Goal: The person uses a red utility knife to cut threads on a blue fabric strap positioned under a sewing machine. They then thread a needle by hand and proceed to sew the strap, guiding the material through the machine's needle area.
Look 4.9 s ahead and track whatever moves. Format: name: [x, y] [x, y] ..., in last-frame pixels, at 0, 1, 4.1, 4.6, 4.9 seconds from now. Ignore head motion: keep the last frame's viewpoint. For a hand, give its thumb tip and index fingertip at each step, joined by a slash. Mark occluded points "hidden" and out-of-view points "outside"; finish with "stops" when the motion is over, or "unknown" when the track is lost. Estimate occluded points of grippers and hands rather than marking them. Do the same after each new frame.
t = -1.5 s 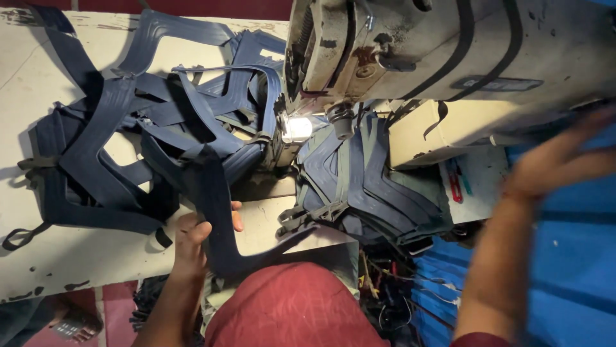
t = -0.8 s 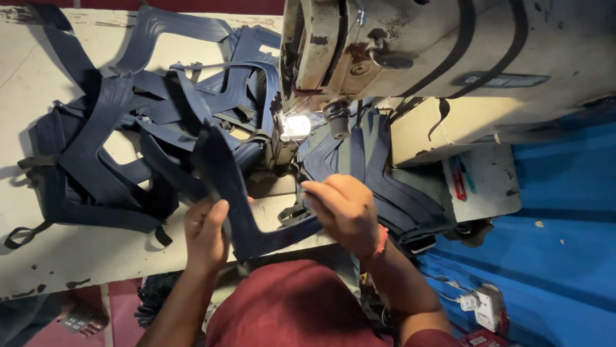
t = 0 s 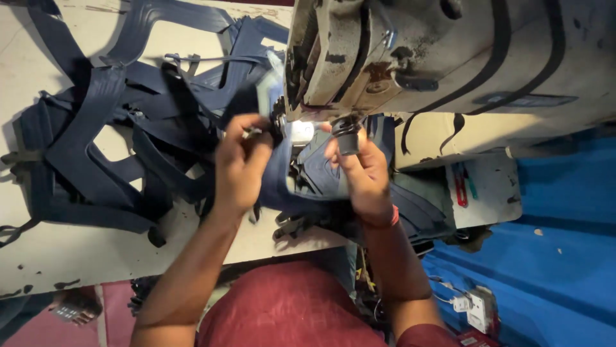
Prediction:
blue V-shaped fabric strap: [275, 183] [293, 182] [285, 179] [270, 216] [220, 192]
left hand: [267, 138]/[264, 125] [284, 179]/[278, 154] [275, 143]/[264, 167] [251, 183]/[252, 195] [201, 164]/[202, 177]
right hand: [336, 149]/[332, 145] [311, 141]/[312, 135] unknown

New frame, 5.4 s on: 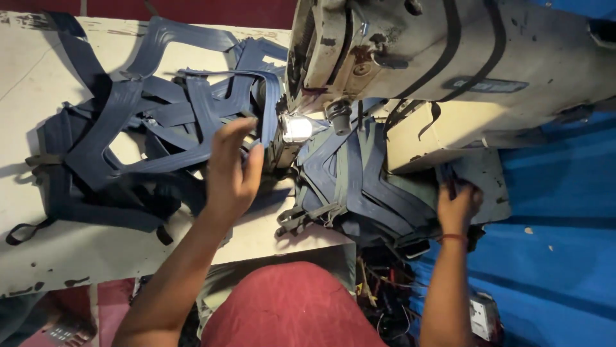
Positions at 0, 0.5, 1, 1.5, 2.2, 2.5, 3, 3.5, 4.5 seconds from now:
left hand: [254, 146]/[249, 125] [278, 101]/[279, 95] [292, 143]/[287, 142] [283, 129]/[285, 130] [268, 129]/[268, 130] [249, 88]/[248, 92] [223, 98]/[225, 108] [274, 158]/[273, 158] [272, 201]/[273, 199]
right hand: [443, 183]/[459, 181] [437, 187]/[448, 186] [440, 181]/[450, 179] [323, 206]/[345, 150] [280, 201]/[272, 192] [255, 173]/[247, 167] [252, 152]/[250, 128] [289, 191]/[279, 173] [318, 224]/[316, 215]

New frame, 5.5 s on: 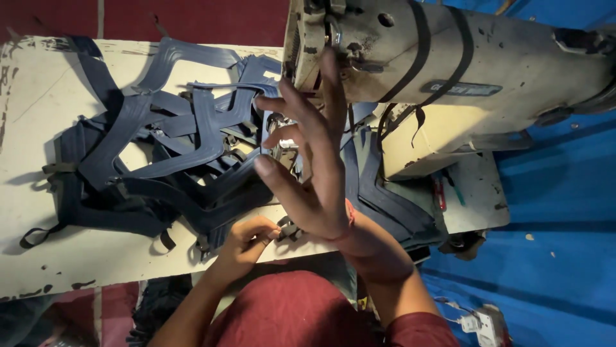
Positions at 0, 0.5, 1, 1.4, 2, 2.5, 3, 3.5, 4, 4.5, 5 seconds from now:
red-handled thread cutter: [440, 193] [440, 193] [440, 193] [440, 193] [440, 193] [471, 189] [289, 242] [292, 217] [286, 233] [311, 232] [366, 203]
left hand: [272, 236]/[277, 235] [271, 222]/[273, 226] [261, 257]/[268, 252] [277, 211]/[282, 214] [292, 235]/[296, 229] [279, 242]/[281, 238] [282, 256]/[283, 247] [285, 280]/[285, 271] [282, 266]/[285, 255] [291, 269]/[288, 262] [344, 259]/[350, 246]
right hand: [262, 159]/[284, 104] [303, 186]/[316, 164] [292, 176]/[286, 163] [289, 246]/[286, 245] [437, 191]/[447, 191] [452, 197]/[459, 195] [295, 242]/[288, 251] [304, 228]/[297, 217] [298, 232]/[291, 250] [310, 239]/[304, 229] [345, 201]/[350, 204]

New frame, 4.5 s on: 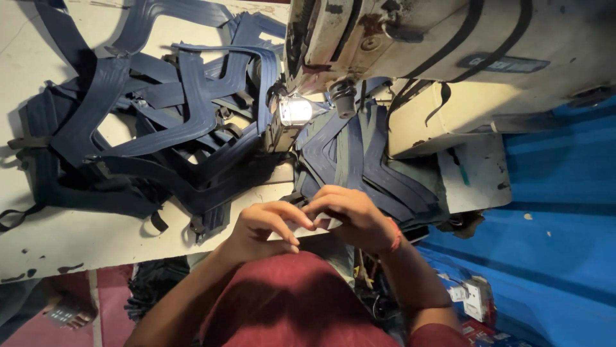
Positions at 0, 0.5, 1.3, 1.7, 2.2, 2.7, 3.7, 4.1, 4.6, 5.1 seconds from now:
red-handled thread cutter: [321, 214] [381, 182] [324, 179] [339, 171] [330, 146] [316, 134] [315, 128] [317, 125] [314, 126] [311, 127]
left hand: [296, 251]/[293, 244] [351, 239]/[358, 226] [282, 122]/[282, 117] [281, 120]/[281, 111] [282, 119]/[281, 110] [284, 119]/[283, 110] [286, 121]/[285, 114] [281, 119]/[283, 116] [283, 120]/[284, 114] [285, 119]/[285, 112]
right hand: [317, 220]/[310, 209] [354, 177]/[359, 180] [307, 169]/[308, 158] [329, 154]/[324, 144] [321, 128]/[312, 119] [295, 120]/[296, 109] [294, 119]/[296, 111] [299, 115]/[299, 108] [298, 117]/[299, 108] [292, 117]/[295, 109]

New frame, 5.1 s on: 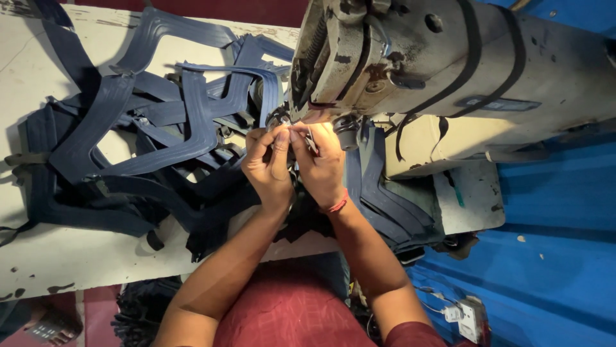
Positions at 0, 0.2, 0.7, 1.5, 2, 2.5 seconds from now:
red-handled thread cutter: [311, 145] [314, 143] hidden hidden [325, 109] [345, 166]
left hand: [285, 134]/[285, 128] [284, 135]/[285, 129] [283, 136]/[284, 133] [272, 139]/[260, 113] [259, 197]/[251, 182] [252, 242]/[246, 213]
right hand: [292, 134]/[295, 126] [295, 135]/[297, 127] [319, 141]/[312, 140] [307, 185]/[303, 171] [314, 119]/[316, 117] [344, 175]/[348, 154]

